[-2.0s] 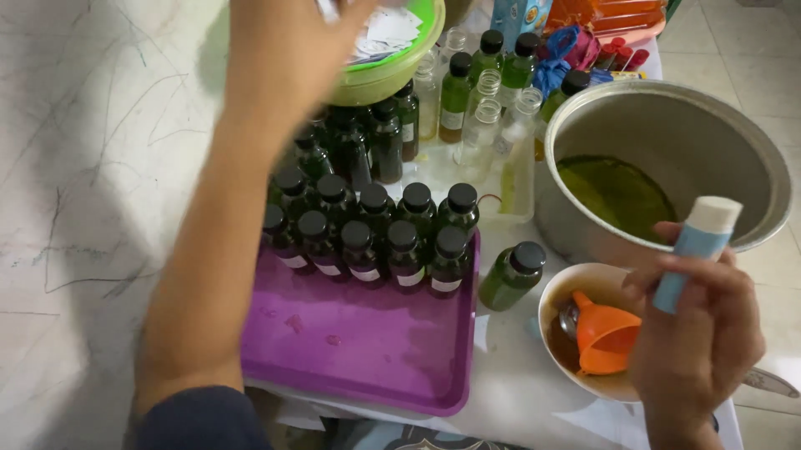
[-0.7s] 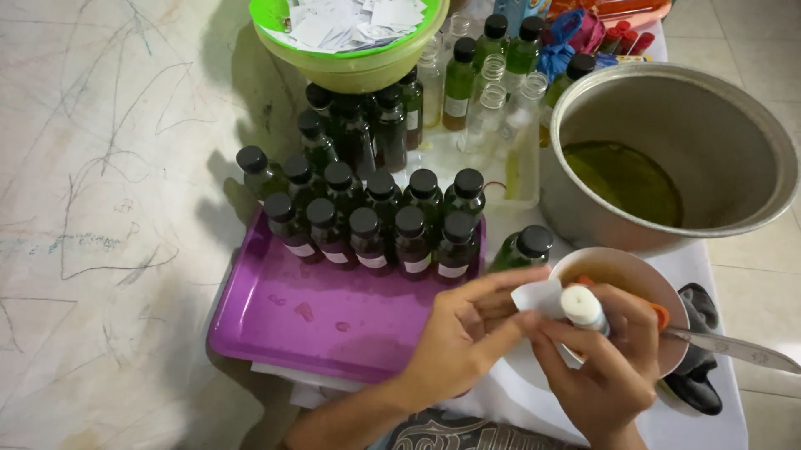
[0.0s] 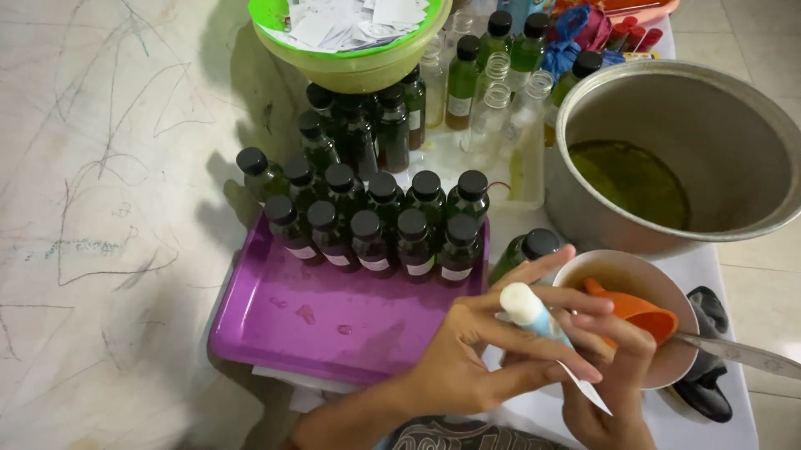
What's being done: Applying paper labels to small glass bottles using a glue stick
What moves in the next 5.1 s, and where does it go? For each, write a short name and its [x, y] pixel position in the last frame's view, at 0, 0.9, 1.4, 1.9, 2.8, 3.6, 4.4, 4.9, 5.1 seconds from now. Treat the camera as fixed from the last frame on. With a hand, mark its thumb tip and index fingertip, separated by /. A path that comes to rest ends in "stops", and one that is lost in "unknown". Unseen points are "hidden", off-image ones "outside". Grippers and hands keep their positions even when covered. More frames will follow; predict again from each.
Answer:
blue and white glue stick: [541, 323] [547, 336] [545, 322] [614, 385] [586, 376] [571, 376] [626, 356] [575, 360] [594, 356]
small white paper label: [586, 389] [574, 388] [573, 368] [552, 306] [564, 308] [554, 307] [542, 305] [542, 299] [541, 307]
left hand: [576, 373]/[588, 373] [569, 384]/[586, 383] [555, 368]/[572, 341] [544, 320]/[565, 291] [545, 329]/[565, 290] [543, 330]/[562, 281] [535, 321]/[554, 285] [533, 342]/[558, 277] [538, 335]/[565, 278]
right hand: [561, 375]/[583, 338] [552, 317]/[515, 286] [582, 339]/[568, 276] [593, 390]/[618, 349] [557, 345]/[575, 339] [536, 347]/[556, 340] [592, 322]/[616, 318] [546, 336]/[568, 328] [560, 330]/[586, 321]

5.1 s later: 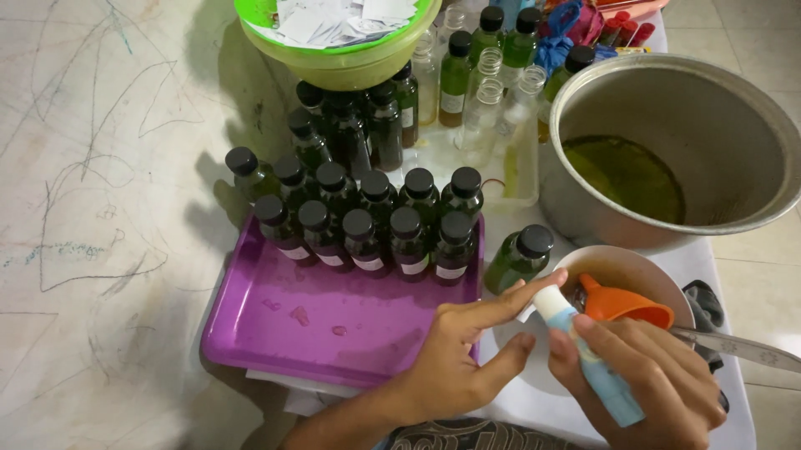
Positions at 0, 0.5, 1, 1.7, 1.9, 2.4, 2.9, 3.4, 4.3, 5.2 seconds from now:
blue and white glue stick: [587, 354] [558, 370] [571, 354] [553, 357] [563, 353] [562, 355] [588, 353] [574, 352] [545, 369] [565, 368]
small white paper label: [533, 305] [533, 300] [534, 298] [526, 293] [529, 296] [528, 297] [524, 300] [520, 298] [518, 292] [519, 299]
left hand: [531, 334]/[557, 275] [528, 327]/[550, 276] [536, 346]/[548, 263] [504, 302]/[536, 267] [507, 304]/[538, 268] [506, 303]/[538, 269] [503, 302]/[538, 271] [499, 300]/[533, 272] [498, 303]/[529, 263] [493, 299]/[534, 284]
right hand: [553, 328]/[578, 319] [521, 348]/[545, 333] [536, 332]/[560, 323] [523, 331]/[541, 325] [529, 327]/[552, 325] [530, 329]/[551, 325] [564, 325]/[582, 324] [543, 328]/[564, 321] [509, 350]/[530, 338] [540, 346]/[564, 340]

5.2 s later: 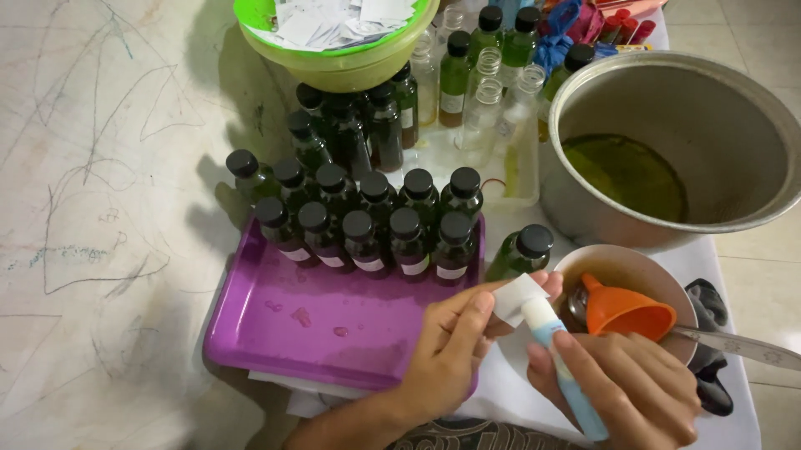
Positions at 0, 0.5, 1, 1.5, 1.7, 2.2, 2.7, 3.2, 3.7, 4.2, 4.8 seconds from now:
blue and white glue stick: [563, 368] [559, 374] [560, 369] [572, 369] [593, 340] [684, 324] [619, 340] [682, 270] [628, 268] [765, 273] [758, 268]
small white paper label: [517, 299] [523, 299] [532, 302] [540, 300] [538, 296] [531, 284] [531, 292] [568, 290] [546, 305] [669, 274] [658, 279]
left hand: [491, 298]/[533, 284] [497, 302]/[538, 281] [507, 307]/[549, 279] [514, 323]/[544, 276] [520, 334]/[544, 288] [493, 347]/[536, 257] [510, 390]/[519, 257] [542, 369]/[507, 245] [515, 311]/[477, 265] [548, 317]/[521, 239] [531, 286]/[519, 240]
right hand: [539, 345]/[562, 339] [529, 348]/[552, 342] [524, 344]/[547, 339] [537, 342]/[563, 334] [561, 323]/[597, 317] [626, 306]/[603, 305] [534, 294]/[551, 310] [597, 293]/[608, 293] [570, 316]/[568, 301] [684, 283]/[702, 280] [677, 285]/[693, 278]

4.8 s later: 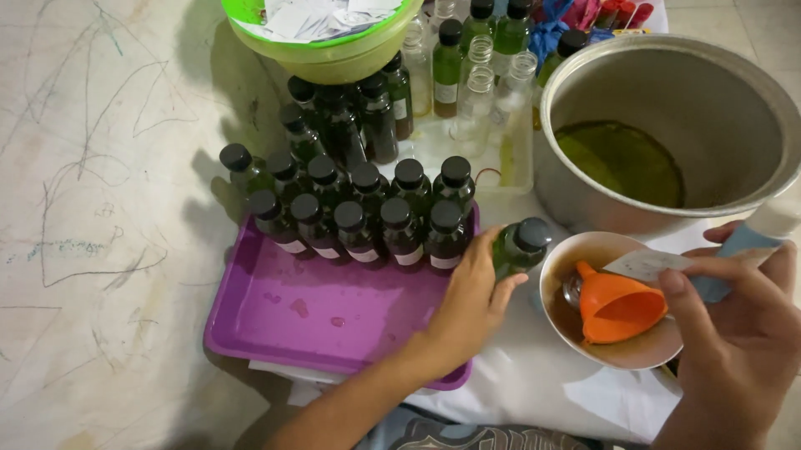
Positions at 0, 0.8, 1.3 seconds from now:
blue and white glue stick: [745, 251] [600, 256] [584, 259]
small white paper label: [646, 265] [541, 315] [510, 312]
green bottle with black cap: [516, 250] [487, 268] [486, 272]
left hand: [521, 275]/[510, 229] [455, 250]/[530, 269] [480, 294]/[510, 247]
right hand: [665, 271]/[681, 263] [563, 297]/[558, 317] [532, 296]/[535, 305]

